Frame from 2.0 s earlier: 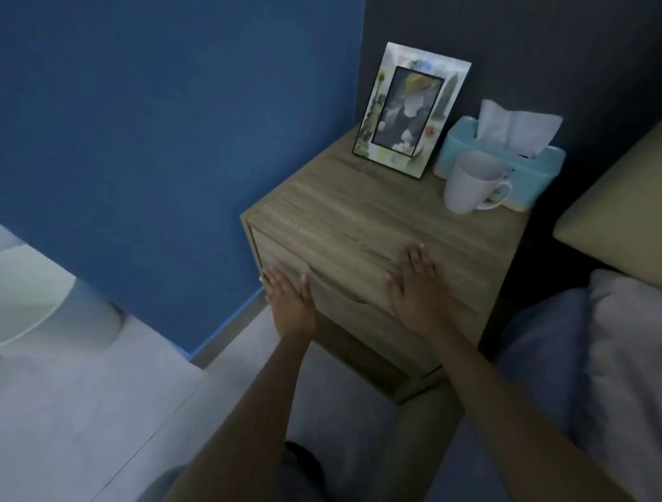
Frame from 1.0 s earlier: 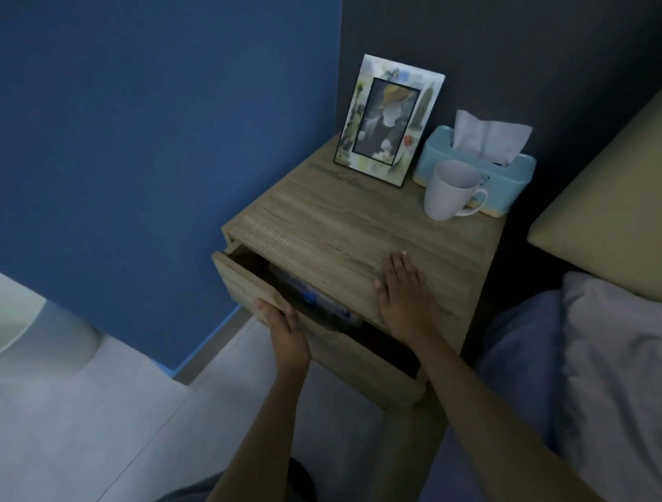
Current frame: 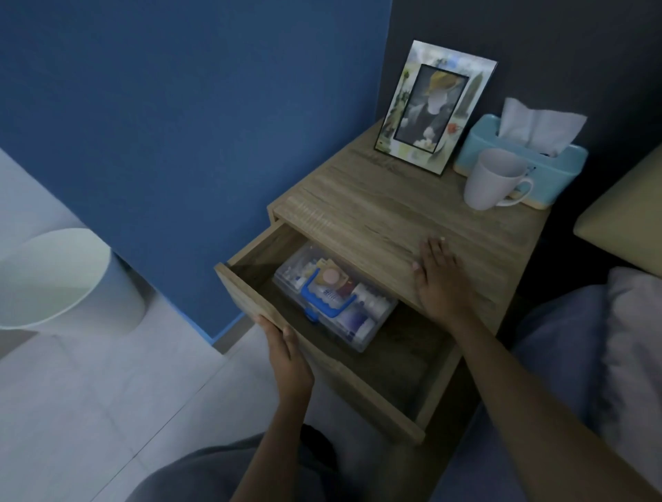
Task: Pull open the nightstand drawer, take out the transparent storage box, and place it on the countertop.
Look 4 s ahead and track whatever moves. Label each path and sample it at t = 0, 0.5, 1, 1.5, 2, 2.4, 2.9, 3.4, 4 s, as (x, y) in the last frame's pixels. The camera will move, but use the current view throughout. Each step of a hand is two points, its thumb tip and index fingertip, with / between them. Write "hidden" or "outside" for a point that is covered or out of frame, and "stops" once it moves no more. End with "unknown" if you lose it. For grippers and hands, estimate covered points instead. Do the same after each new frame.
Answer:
transparent storage box with blue handle: (334, 296) (334, 296) (338, 299) (333, 298) (316, 287) (319, 247) (354, 169) (385, 179) (383, 185)
left hand: (284, 325)/(258, 313) (274, 281)/(246, 258) (301, 245)/(303, 268) (299, 251)/(295, 271) (278, 226)/(263, 253) (276, 170)/(259, 201) (297, 121)/(287, 159) (335, 150)/(328, 181) (337, 156)/(316, 156)
right hand: (417, 262)/(427, 239) (423, 260)/(434, 245) (376, 306)/(387, 303) (368, 309)/(368, 315) (358, 299)/(354, 302) (378, 247)/(361, 259) (417, 148)/(403, 169) (434, 144)/(425, 172) (431, 152)/(429, 158)

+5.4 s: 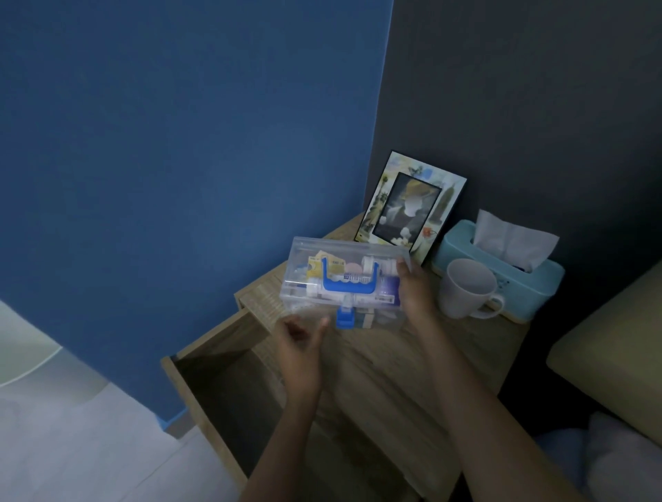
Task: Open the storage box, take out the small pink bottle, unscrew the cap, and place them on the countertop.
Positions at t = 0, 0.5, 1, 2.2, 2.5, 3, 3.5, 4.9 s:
small pink bottle cap: (352, 269) (352, 269) (352, 269) (352, 269) (348, 267) (342, 264) (360, 265) (379, 366)
small clear bottle base: hidden hidden hidden hidden hidden hidden (363, 268) (388, 377)
left hand: (323, 320)/(306, 315) (277, 284)/(288, 269) (274, 281)/(278, 269) (326, 243)/(335, 240) (356, 257)/(358, 263) (345, 261)/(343, 262) (362, 267)/(355, 250) (378, 361)/(389, 366)
right hand: (399, 257)/(398, 256) (437, 244)/(400, 248) (427, 211)/(417, 217) (393, 257)/(403, 243) (395, 257)/(397, 247) (397, 254)/(399, 246) (398, 261)/(392, 244) (392, 373)/(376, 361)

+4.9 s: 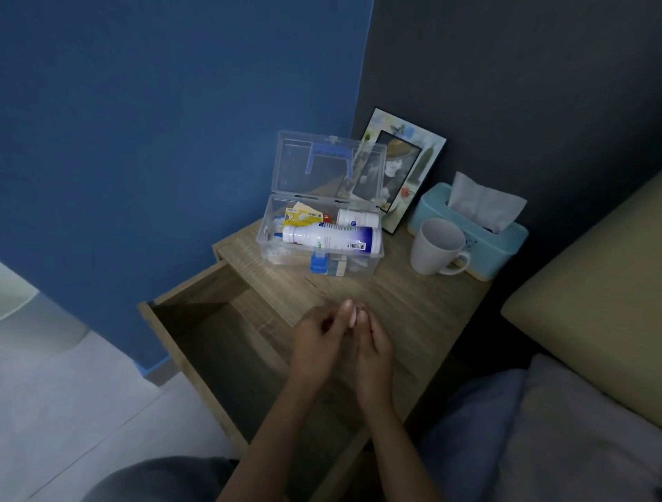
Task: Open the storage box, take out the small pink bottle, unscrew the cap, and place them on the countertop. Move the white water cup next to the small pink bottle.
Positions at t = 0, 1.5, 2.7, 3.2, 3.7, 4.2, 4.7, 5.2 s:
small pink bottle cap: (352, 316) (351, 317) (353, 325) stops
small clear bottle base: (357, 319) (356, 321) (359, 327) (366, 328) (380, 332) (380, 333) stops
left hand: (348, 304)/(358, 310) (352, 309)/(359, 316) (354, 313)/(356, 319) (348, 317)/(350, 316) (356, 340)/(357, 319) (359, 337)/(363, 315) (352, 336)/(353, 309) (345, 340)/(341, 303)
right hand: (360, 316)/(346, 305) (358, 318)/(354, 305) (359, 322)/(359, 304) (366, 326)/(370, 312) (376, 335)/(384, 317) (376, 343)/(381, 322) (377, 346)/(381, 324) (377, 342)/(391, 319)

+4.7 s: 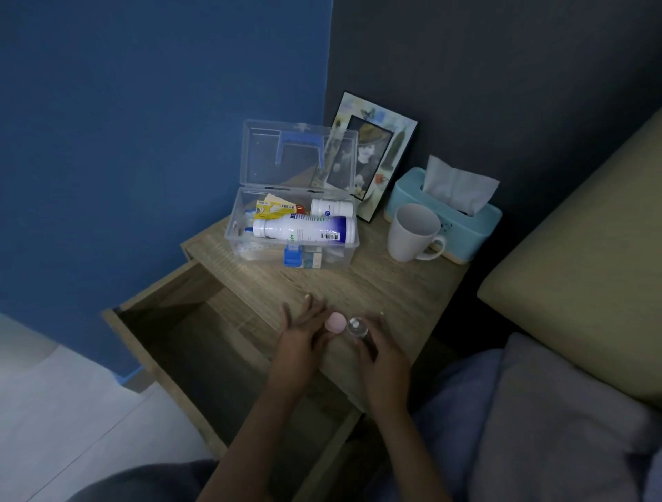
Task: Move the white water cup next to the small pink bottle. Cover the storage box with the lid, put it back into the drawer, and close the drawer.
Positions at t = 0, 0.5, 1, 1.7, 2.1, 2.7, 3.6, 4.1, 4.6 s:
white mug: (414, 232) (414, 232) (414, 232) (414, 241) (394, 275) (394, 286) (369, 264) stops
left hand: (331, 328)/(331, 301) (323, 333)/(318, 296) (322, 332)/(314, 305) (319, 335)/(316, 298) (320, 336)/(317, 299) (320, 335)/(318, 299) (300, 297)/(283, 260) (241, 229)/(217, 220) (217, 222)/(230, 216)
right hand: (356, 337)/(360, 314) (356, 333)/(370, 308) (448, 236)/(448, 230) (445, 242)/(434, 253) (428, 277)/(417, 290) (433, 291)/(422, 304) (443, 228)/(433, 220) (351, 140)/(358, 158) (354, 179)/(348, 183)

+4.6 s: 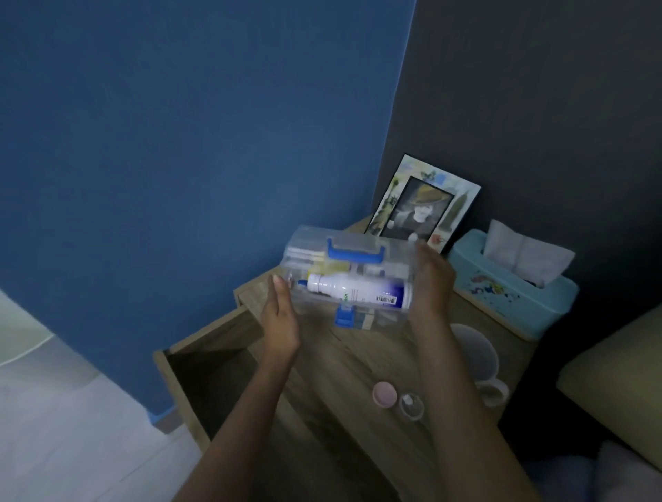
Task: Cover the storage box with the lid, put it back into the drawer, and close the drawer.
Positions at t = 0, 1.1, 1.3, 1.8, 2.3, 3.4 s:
left hand: (276, 277)/(286, 268) (342, 316)/(340, 318) (342, 312)/(336, 315) (344, 289)/(341, 306) (343, 299)/(342, 315) (283, 249)/(276, 266)
right hand: (415, 241)/(406, 244) (406, 269)/(400, 267) (406, 271)/(401, 265) (406, 272)/(400, 266) (406, 273)/(405, 261) (407, 256)/(406, 267)

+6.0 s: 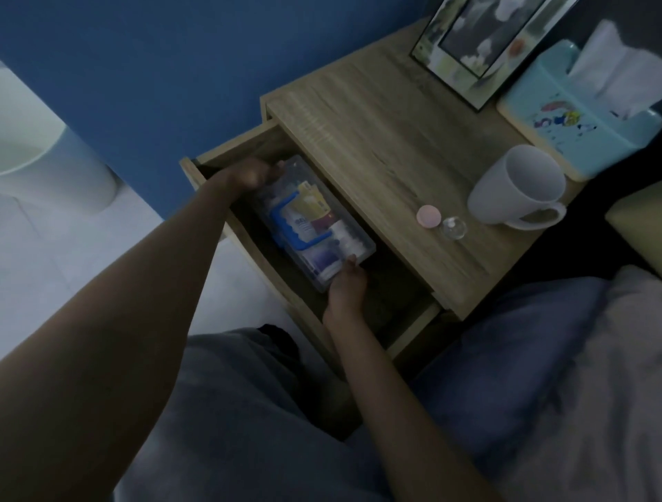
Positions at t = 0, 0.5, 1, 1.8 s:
wooden nightstand drawer: (305, 290) (305, 290) (305, 290) (319, 268)
transparent storage box with blue handle: hidden hidden (312, 225) (319, 212)

